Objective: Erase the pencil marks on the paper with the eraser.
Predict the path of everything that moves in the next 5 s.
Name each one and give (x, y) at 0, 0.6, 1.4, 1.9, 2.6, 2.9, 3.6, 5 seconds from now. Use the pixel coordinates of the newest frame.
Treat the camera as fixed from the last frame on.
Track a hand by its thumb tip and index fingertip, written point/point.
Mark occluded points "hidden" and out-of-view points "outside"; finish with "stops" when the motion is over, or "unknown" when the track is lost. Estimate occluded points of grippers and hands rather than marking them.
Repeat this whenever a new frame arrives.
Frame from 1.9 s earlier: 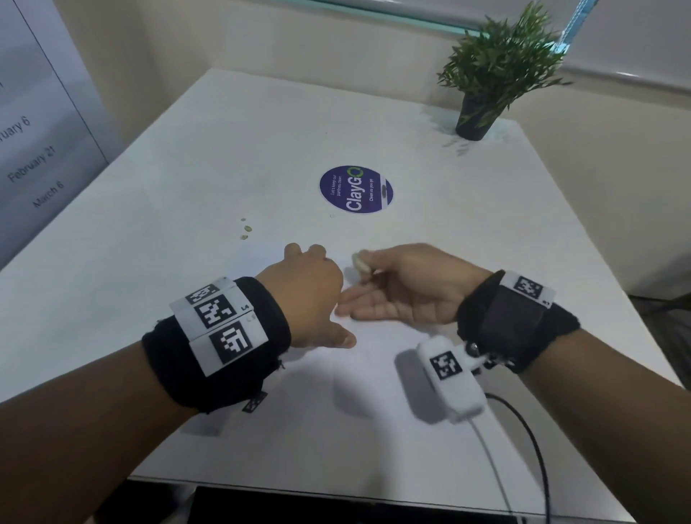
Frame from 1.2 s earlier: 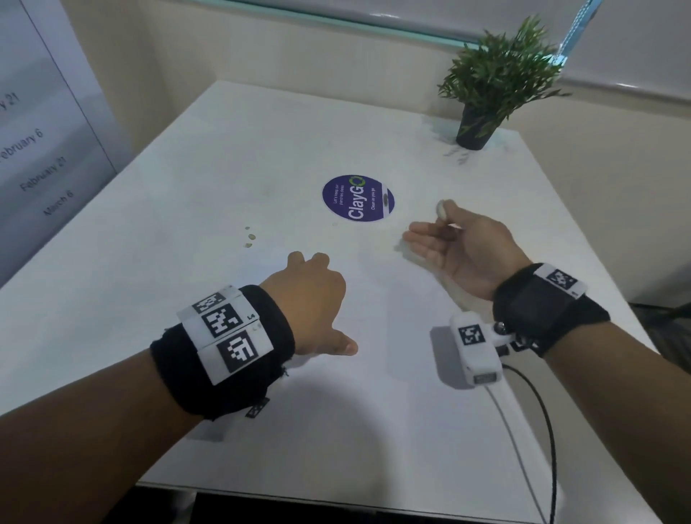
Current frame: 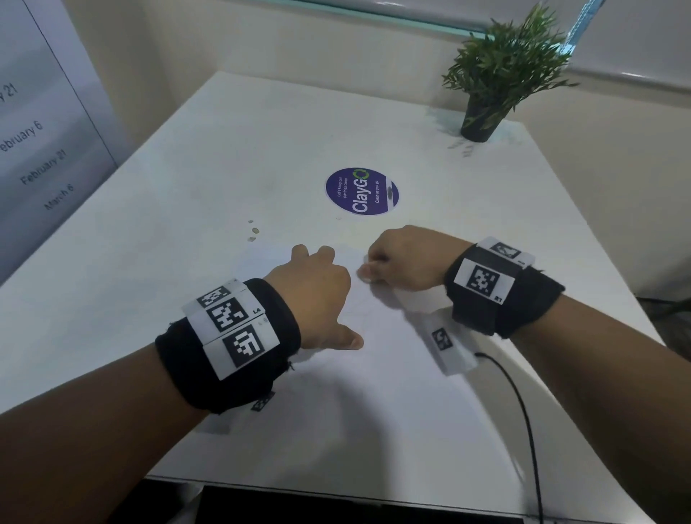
small white eraser: (364, 266) (372, 254) (360, 270) (364, 286) (352, 302) (370, 284) (385, 279) (426, 209)
left hand: (364, 339)/(326, 305) (363, 338)/(324, 304) (363, 338)/(326, 306) (363, 339)/(325, 308) (364, 339)/(325, 310) (362, 340)/(323, 309) (363, 340)/(323, 308) (346, 381)/(324, 291)
right hand: (360, 268)/(387, 281) (370, 253)/(395, 264) (358, 274)/(385, 286) (362, 294)/(390, 304) (353, 307)/(386, 316) (366, 292)/(400, 300) (378, 288)/(412, 295) (427, 201)/(423, 217)

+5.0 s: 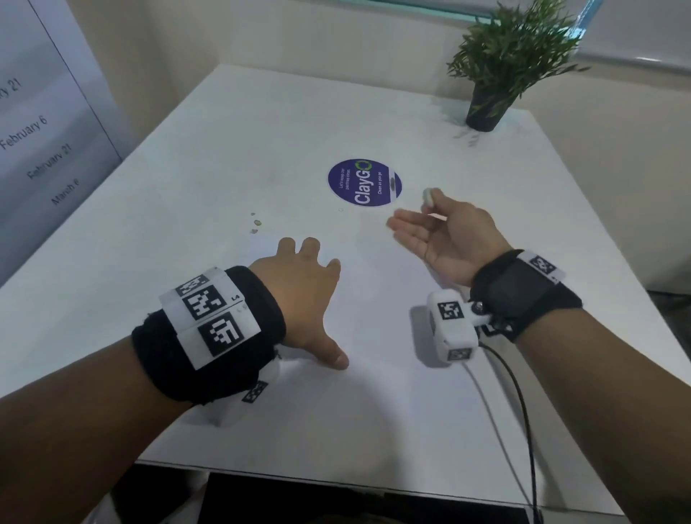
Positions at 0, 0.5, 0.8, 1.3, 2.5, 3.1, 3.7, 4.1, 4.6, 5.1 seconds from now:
small white eraser: (429, 199) (417, 225) (387, 265) (367, 288) (381, 269) (373, 277) (377, 292) (388, 281) (365, 333) (381, 302)
left hand: (347, 371)/(325, 282) (350, 356)/(332, 281) (357, 343)/(341, 282) (353, 344)/(345, 278) (354, 345)/(345, 276) (351, 360)/(354, 266) (349, 362)/(351, 266) (349, 361)/(350, 268) (350, 362)/(354, 263) (348, 372)/(356, 257)
right hand: (429, 190)/(425, 207) (415, 223)/(422, 241) (385, 261)/(413, 283) (366, 292)/(402, 308) (374, 274)/(408, 291) (366, 283)/(402, 300) (372, 301)/(409, 317) (383, 287)/(418, 304) (367, 341)/(405, 352) (379, 316)/(417, 326)

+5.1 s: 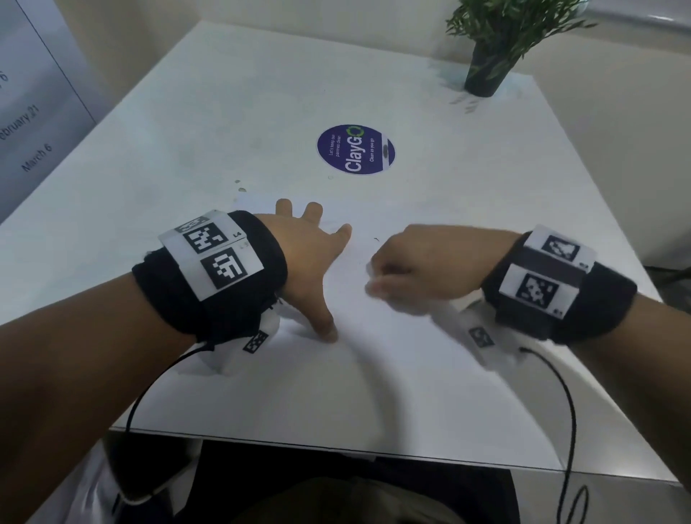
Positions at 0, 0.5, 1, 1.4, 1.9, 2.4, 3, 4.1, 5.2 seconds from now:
small white eraser: (370, 271) (382, 267) (377, 268) (365, 288) (347, 322) (388, 277) (367, 278) (412, 191) (386, 228)
left hand: (336, 342)/(345, 227) (334, 341)/(345, 227) (334, 341)/(344, 228) (347, 355)/(383, 257) (343, 364)/(377, 255) (342, 362)/(373, 251) (339, 365)/(366, 230) (339, 361)/(323, 223) (331, 316)/(335, 236)
right hand: (368, 285)/(407, 296) (379, 280)/(416, 287) (376, 280)/(414, 283) (360, 302)/(407, 305) (352, 336)/(391, 335) (385, 288)/(425, 295) (362, 273)/(387, 300) (414, 186)/(413, 202) (388, 225)/(418, 243)

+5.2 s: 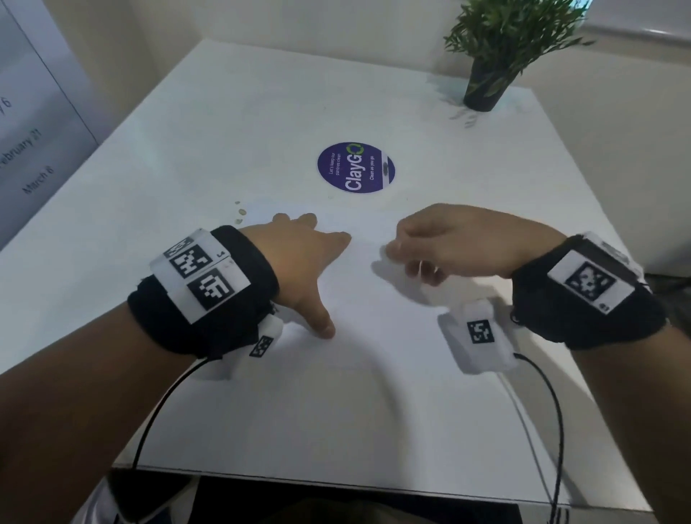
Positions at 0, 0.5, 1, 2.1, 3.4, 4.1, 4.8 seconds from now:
small white eraser: (387, 252) (345, 297) (340, 322) (347, 299) (362, 257) (361, 253) (355, 238)
left hand: (332, 341)/(336, 257) (343, 347)/(348, 250) (337, 360)/(351, 235) (340, 355)/(354, 242) (338, 354)/(353, 238) (336, 352)/(339, 231) (335, 352)/(333, 230)
right hand: (389, 249)/(419, 267) (346, 307)/(375, 315) (343, 329)/(372, 335) (346, 308)/(359, 306) (350, 262)/(370, 262) (351, 259)/(366, 260) (349, 239)/(362, 244)

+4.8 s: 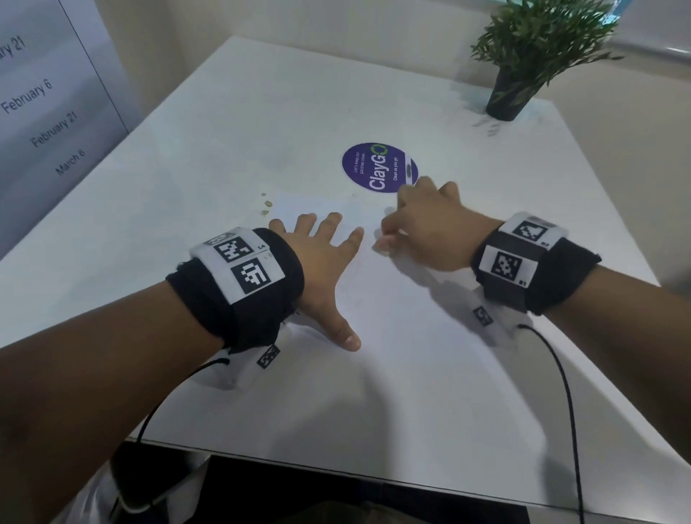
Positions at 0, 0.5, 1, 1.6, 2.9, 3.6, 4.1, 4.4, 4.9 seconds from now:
small white eraser: (379, 236) (381, 222) (359, 232) (378, 210) (456, 183) (409, 201) (413, 220) (457, 197) (396, 249)
left hand: (356, 347)/(357, 227) (355, 346)/(353, 225) (355, 344)/(344, 224) (356, 344)/(345, 225) (354, 345)/(334, 220) (360, 373)/(332, 234) (361, 379)/(340, 238) (366, 358)/(338, 238) (364, 336)/(337, 260)
right hand: (373, 237)/(384, 243) (375, 221)/(392, 232) (359, 228)/(377, 239) (375, 208)/(392, 222) (461, 177)/(451, 193) (407, 196)/(410, 225) (412, 212)/(415, 238) (457, 189)/(454, 214) (396, 232)/(400, 259)

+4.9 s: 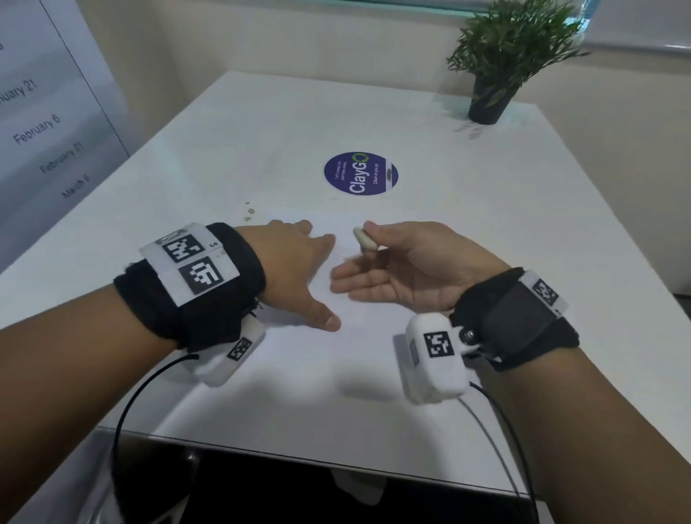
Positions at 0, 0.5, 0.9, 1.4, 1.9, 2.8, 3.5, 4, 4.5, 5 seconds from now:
small white eraser: (365, 240) (383, 246) (416, 216) (376, 270) (381, 257) (354, 294) (357, 273) (342, 292) (359, 263) (356, 259)
left hand: (337, 327)/(316, 259) (326, 336)/(341, 253) (323, 334)/(358, 248) (336, 331)/(360, 255) (341, 329)/(364, 254) (340, 331)/(363, 258) (334, 334)/(339, 244) stops
right hand: (364, 225)/(369, 250) (375, 241)/(381, 270) (417, 207)/(417, 230) (373, 281)/(412, 290) (375, 266)/(410, 272) (352, 305)/(388, 312) (356, 280)/(388, 297) (341, 297)/(380, 311) (353, 268)/(386, 287) (349, 263)/(384, 280)

